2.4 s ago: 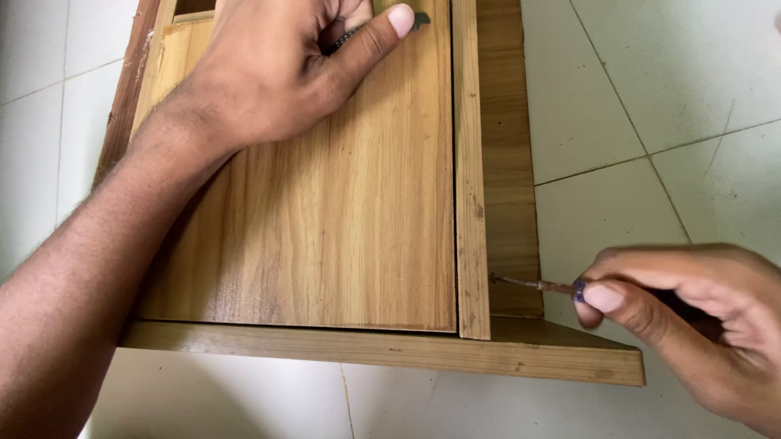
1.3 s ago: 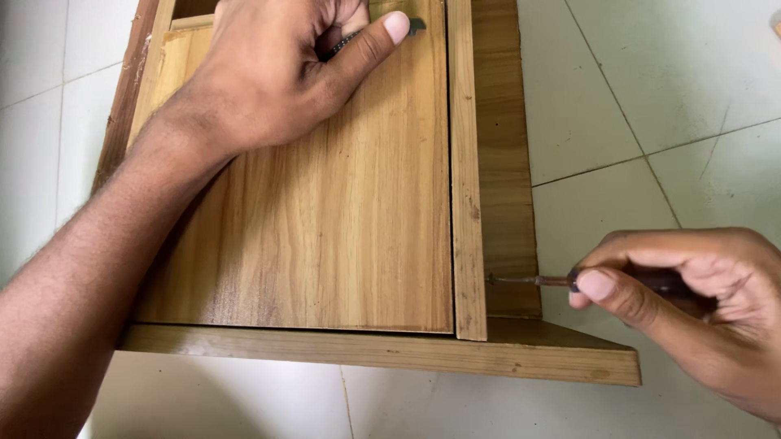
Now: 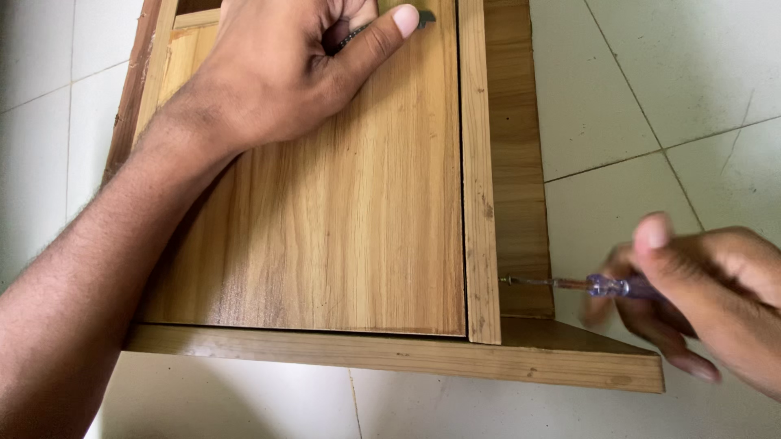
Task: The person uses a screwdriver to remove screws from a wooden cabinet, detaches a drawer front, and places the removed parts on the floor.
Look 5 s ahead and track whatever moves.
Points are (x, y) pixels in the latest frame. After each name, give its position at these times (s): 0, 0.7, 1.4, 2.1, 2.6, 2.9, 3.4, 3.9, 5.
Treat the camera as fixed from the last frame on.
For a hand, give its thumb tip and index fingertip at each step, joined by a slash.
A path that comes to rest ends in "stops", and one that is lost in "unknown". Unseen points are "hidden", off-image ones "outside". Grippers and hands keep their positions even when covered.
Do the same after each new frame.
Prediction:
purple-handled screwdriver: (604, 285) (589, 289) (617, 290) (630, 286) (646, 282) (619, 265) (596, 255) (603, 269) (601, 281)
left hand: (407, 19)/(325, 64) (405, 26)/(325, 70) (403, 31)/(322, 71) (404, 32)/(324, 80) (405, 30)/(325, 81) (405, 24)/(314, 71) (401, 26)/(315, 74) (400, 31)/(315, 75) (391, 33)/(308, 82)
right hand: (630, 260)/(621, 300) (605, 273)/(591, 263) (595, 310)/(600, 285) (611, 303)/(598, 283) (622, 284)/(625, 268) (571, 278)/(571, 276) (519, 306)/(536, 288) (514, 311)/(527, 296) (533, 283)/(554, 316)

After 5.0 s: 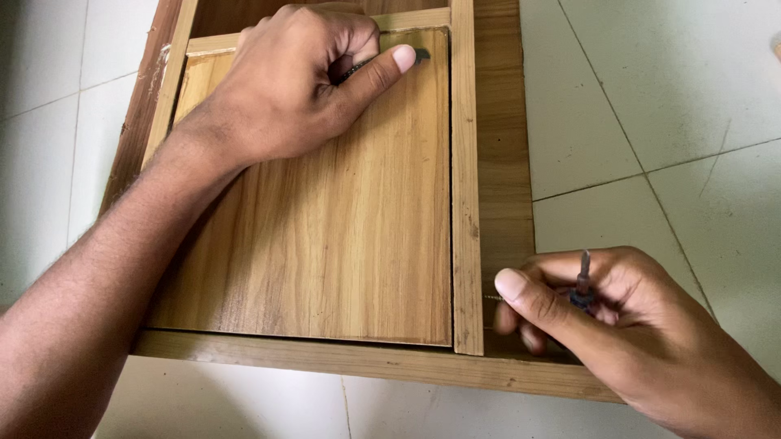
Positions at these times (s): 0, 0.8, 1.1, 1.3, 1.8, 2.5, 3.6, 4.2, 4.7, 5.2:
purple-handled screwdriver: (582, 296) (621, 292) (683, 250) (764, 199) outside outside (423, 86) (428, 98) (462, 67) outside
metal screw: (492, 298) (498, 293) (544, 252) (629, 197) (772, 85) hidden (761, 148) (761, 148) (761, 148) hidden
wooden drawer front with handle: (309, 185) (313, 185) (312, 182) (311, 181) (321, 166) (296, 195) (312, 200) (331, 203) (369, 179) (467, 143)
wooden cabinet: (305, 146) (305, 146) (305, 146) (305, 146) (305, 146) (305, 146) (305, 146) (305, 146) (263, 155) (301, 142)
left hand: (402, 63)/(325, 101) (403, 59)/(327, 96) (403, 58)/(333, 97) (400, 61)/(339, 100) (372, 52)/(340, 86) (374, 72)/(339, 108) (344, 77)/(351, 100) (41, 230)/(64, 222) (113, 273)/(109, 310) (227, 284)/(222, 291)
right hand: (521, 297)/(539, 329) (529, 312)/(538, 307) (590, 265)/(579, 256) (670, 202)/(655, 187) (755, 113)/(776, 108) outside (384, 116)/(392, 74) (392, 114)/(389, 94) (422, 95)/(421, 80) (474, 49)/(460, 26)

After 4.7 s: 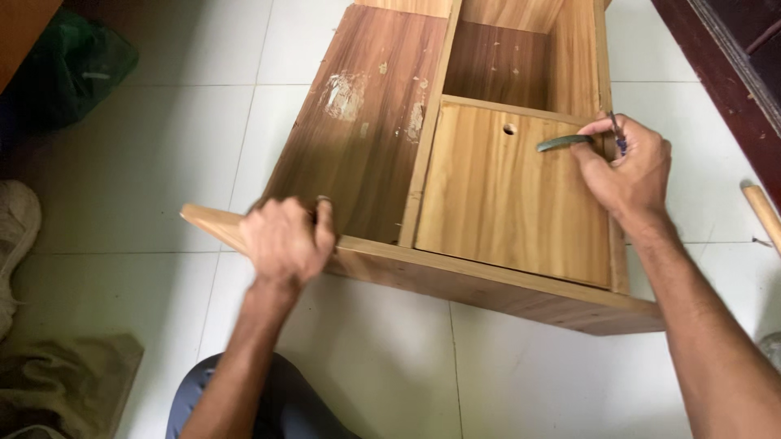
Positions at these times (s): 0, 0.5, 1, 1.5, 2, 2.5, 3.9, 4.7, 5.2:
purple-handled screwdriver: (620, 141) (654, 116) (648, 96) (697, 104) (504, 227) (495, 224) (483, 227) (493, 227) (487, 222)
metal screw: hidden hidden hidden (483, 238) (483, 238) (475, 232) (467, 236) (470, 239) (461, 234)
wooden drawer front with handle: (512, 191) (579, 187) (566, 176) (577, 178) (583, 168) (582, 158) stops
wooden cabinet: (445, 152) (466, 152) (446, 155) stops
left hand: (323, 202)/(302, 231) (454, 229)/(430, 236) (591, 112)/(575, 107) (604, 113)/(577, 107) (613, 112)/(580, 110) (609, 103)/(580, 105) (611, 95)/(575, 106) (605, 98)/(583, 106) (600, 94)/(579, 101)
right hand: (582, 149)/(585, 140) (607, 131)/(605, 115) (607, 105)/(604, 90) (662, 102)/(663, 89) (474, 259)/(482, 237) (480, 246)/(480, 236) (471, 250)/(481, 242) (472, 254)/(482, 248) (455, 250)/(465, 244)

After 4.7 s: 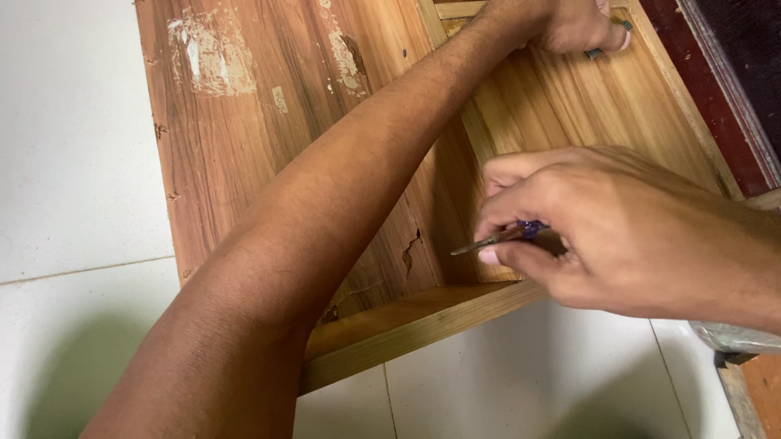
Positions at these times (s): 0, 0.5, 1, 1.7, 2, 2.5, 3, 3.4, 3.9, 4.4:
purple-handled screwdriver: (526, 228) (531, 225) (532, 227) (538, 250) (535, 250) (680, 262) (765, 269) (716, 256) (726, 214) (727, 195)
metal screw: (488, 245) (485, 244) (495, 248) (494, 250) (485, 255) (583, 224) (639, 206) (669, 197) (666, 187) (664, 180)
wooden drawer front with handle: (580, 122) (577, 121) (584, 118) (584, 124) (584, 123) (587, 146) (547, 158) (527, 156) (483, 153) (487, 155)
wooden cabinet: (427, 116) (427, 116) (427, 116) (427, 116) (427, 116) (427, 116) (427, 116) (406, 118) (406, 73) (381, 78)
left hand: (617, 39)/(583, 48) (609, 33)/(575, 42) (624, 39)/(587, 46) (625, 34)/(589, 45) (626, 33)/(588, 46) (631, 42)/(579, 46) (631, 57)/(589, 55) (613, 66)/(581, 74) (584, 77)/(558, 76) (589, 76)/(563, 77)
right hand: (498, 271)/(506, 258) (483, 272)/(488, 257) (493, 272)/(497, 256) (513, 276)/(488, 245) (504, 266)/(500, 262) outside/(759, 111) (778, 220)/(775, 210) (718, 227)/(706, 216) (706, 197)/(701, 194) (699, 188)/(704, 187)

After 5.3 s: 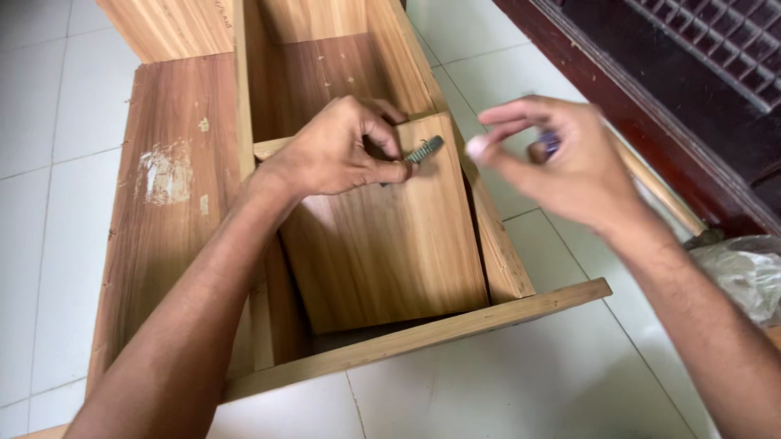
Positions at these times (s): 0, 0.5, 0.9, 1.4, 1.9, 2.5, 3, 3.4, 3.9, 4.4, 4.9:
purple-handled screwdriver: (548, 141) (476, 180) (483, 175) (490, 170) (581, 112) (528, 261) outside hidden hidden hidden (499, 217)
wooden drawer front with handle: (384, 232) (381, 223) (377, 219) (381, 213) (437, 94) (430, 178) (415, 164) stops
wooden cabinet: (293, 189) (293, 189) (293, 189) (299, 188) (291, 176) (279, 185) (268, 207) stops
notched brown wooden block: (772, 341) (772, 341) (772, 341) (772, 341) (772, 341) (772, 341) (772, 341) outside outside (401, 285) (404, 281)
left hand: (406, 180)/(398, 173) (375, 182)/(371, 158) (346, 355)/(286, 255) (350, 360)/(288, 282) (343, 319)/(253, 207) (344, 288)/(251, 165) (339, 276)/(256, 157) (336, 273)/(253, 157) (332, 263)/(258, 157) (259, 274)/(254, 272) (341, 295)/(308, 262)
right hand: (479, 154)/(488, 128) (422, 183)/(441, 190) (430, 175)/(440, 176) (436, 164)/(438, 159) (544, 57)/(537, 72) (514, 202)/(515, 217) (753, 429)/outside outside outside/(722, 395) (414, 321)/(411, 259) (484, 164)/(461, 175)

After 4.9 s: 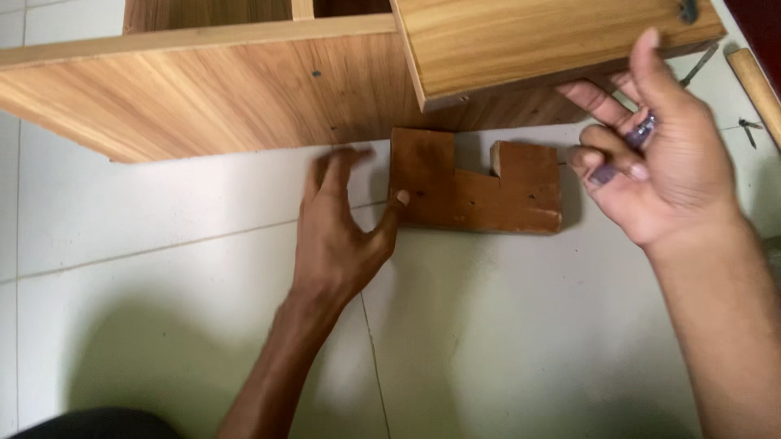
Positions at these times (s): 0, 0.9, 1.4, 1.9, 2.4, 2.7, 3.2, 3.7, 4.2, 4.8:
purple-handled screwdriver: (642, 129) (756, 196) (735, 226) (647, 208) (600, 225) (592, 224) (571, 262) (536, 220) (543, 240) (559, 248)
wooden drawer front with handle: (543, 24) (600, 128) (564, 167) (417, 182) (453, 213) (449, 212) (416, 248) (368, 227) (308, 173) (389, 229)
wooden cabinet: (330, 61) (271, 41) (318, 75) stops
notched brown wooden block: (473, 193) (473, 193) (473, 193) (473, 193) hidden hidden hidden hidden (448, 262) (506, 249)
left hand: (394, 195)/(361, 147) (353, 58)/outside (460, 279)/(453, 158) (375, 145)/(365, 159) (393, 196)/(356, 166) (390, 192)/(362, 172) (365, 218)/(325, 227) (283, 185)/(269, 195) (216, 157)/(252, 151) (322, 179)/(324, 179)
right hand: (663, 37)/(600, 59) (763, 170)/(752, 190) (732, 179)/(697, 176) (616, 167)/(591, 166) (549, 200)/(544, 206) (540, 202)/(536, 218) (509, 248)/(525, 234) (482, 209)/(478, 193) (501, 306)/(509, 200) (509, 304)/(516, 205)

